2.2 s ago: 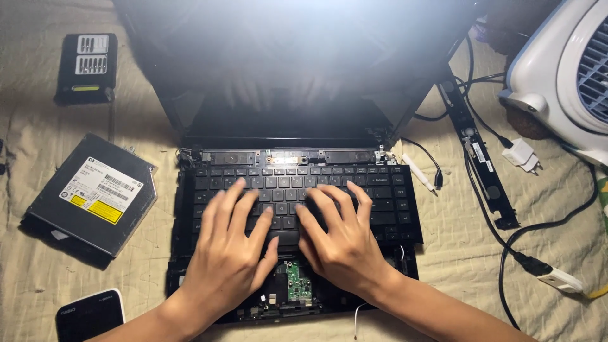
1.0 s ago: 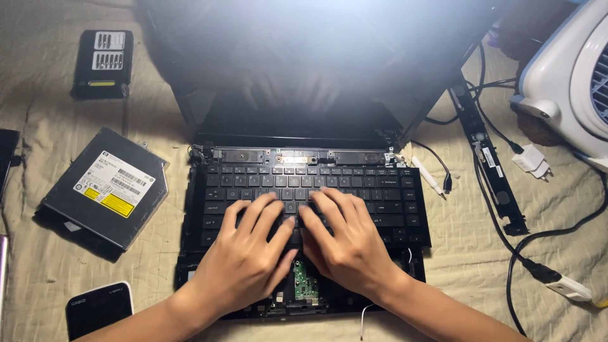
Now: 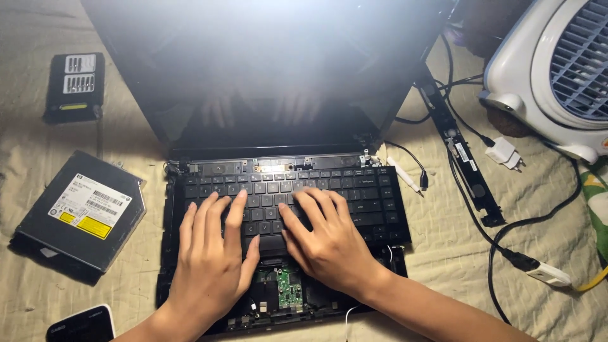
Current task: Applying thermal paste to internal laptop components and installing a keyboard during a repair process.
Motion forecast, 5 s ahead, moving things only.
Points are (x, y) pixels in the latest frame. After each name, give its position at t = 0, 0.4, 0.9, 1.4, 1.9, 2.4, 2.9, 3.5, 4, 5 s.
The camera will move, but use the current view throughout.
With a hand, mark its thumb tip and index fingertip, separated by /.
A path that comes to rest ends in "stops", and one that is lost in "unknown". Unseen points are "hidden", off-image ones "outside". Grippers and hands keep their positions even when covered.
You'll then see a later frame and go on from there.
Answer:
left hand: (255, 241)/(243, 195) (259, 241)/(243, 199) (255, 238)/(225, 205) (253, 241)/(245, 212) (271, 247)/(244, 219) (246, 242)/(233, 214) (250, 240)/(220, 230) (261, 247)/(236, 215) (272, 251)/(252, 208) (277, 258)/(253, 217)
right hand: (286, 232)/(281, 201) (287, 230)/(290, 205) (287, 222)/(311, 177) (293, 226)/(293, 211) (280, 236)/(293, 221) (282, 234)/(292, 191) (277, 249)/(287, 201) (281, 237)/(289, 188) (292, 226)/(288, 190) (299, 229)/(296, 210)

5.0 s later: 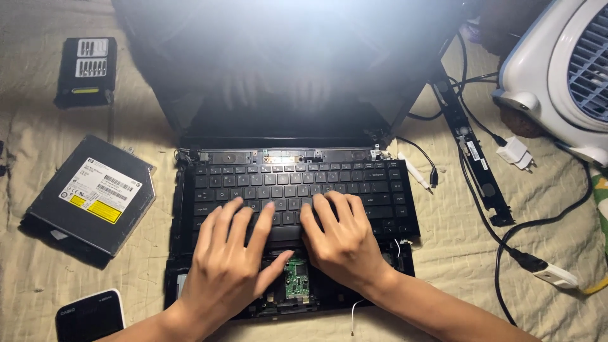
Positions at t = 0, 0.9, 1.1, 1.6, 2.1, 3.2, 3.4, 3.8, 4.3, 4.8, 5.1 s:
left hand: (285, 251)/(263, 209) (265, 243)/(258, 206) (270, 246)/(266, 209) (278, 247)/(263, 203) (278, 244)/(265, 199) (290, 255)/(265, 207) (290, 252)/(260, 206) (293, 257)/(281, 200) (289, 250)/(263, 202) (285, 251)/(272, 204) (276, 239)/(268, 201)
right hand: (307, 222)/(306, 203) (295, 222)/(306, 199) (300, 214)/(313, 189) (289, 232)/(301, 198) (288, 233)/(299, 189) (293, 227)/(304, 190) (294, 227)/(302, 196) (294, 228)/(304, 203) (293, 228)/(300, 204) (293, 226)/(302, 194) (300, 220)/(306, 192)

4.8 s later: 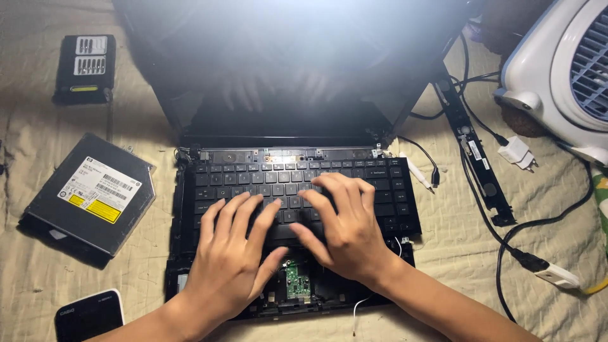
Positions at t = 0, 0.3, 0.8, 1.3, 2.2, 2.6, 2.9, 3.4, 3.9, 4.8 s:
left hand: (285, 249)/(272, 201) (276, 236)/(269, 198) (284, 241)/(260, 205) (288, 245)/(263, 203) (291, 248)/(261, 198) (277, 236)/(270, 202) (280, 240)/(266, 196) (286, 240)/(264, 195) (295, 250)/(264, 201) (286, 247)/(272, 203)

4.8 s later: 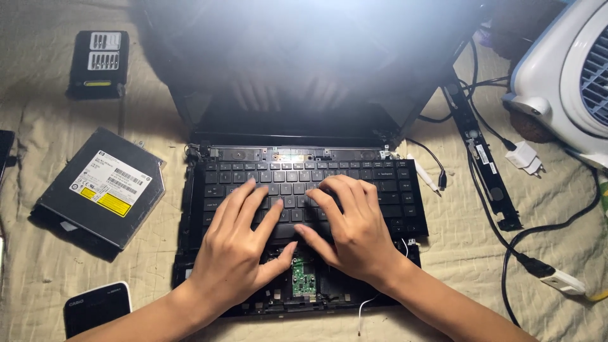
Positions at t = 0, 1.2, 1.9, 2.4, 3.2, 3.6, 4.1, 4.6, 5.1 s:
left hand: (291, 245)/(278, 201) (301, 257)/(285, 203) (307, 256)/(276, 197) (305, 252)/(273, 192) (293, 242)/(257, 198) (290, 246)/(273, 192) (295, 243)/(260, 195) (292, 247)/(276, 199) (293, 248)/(271, 198)
right hand: (299, 225)/(310, 191) (307, 232)/(313, 190) (303, 227)/(309, 189) (308, 219)/(319, 192) (309, 218)/(323, 191) (302, 232)/(293, 204) (314, 216)/(330, 191) (305, 229)/(304, 203) (305, 226)/(309, 196)

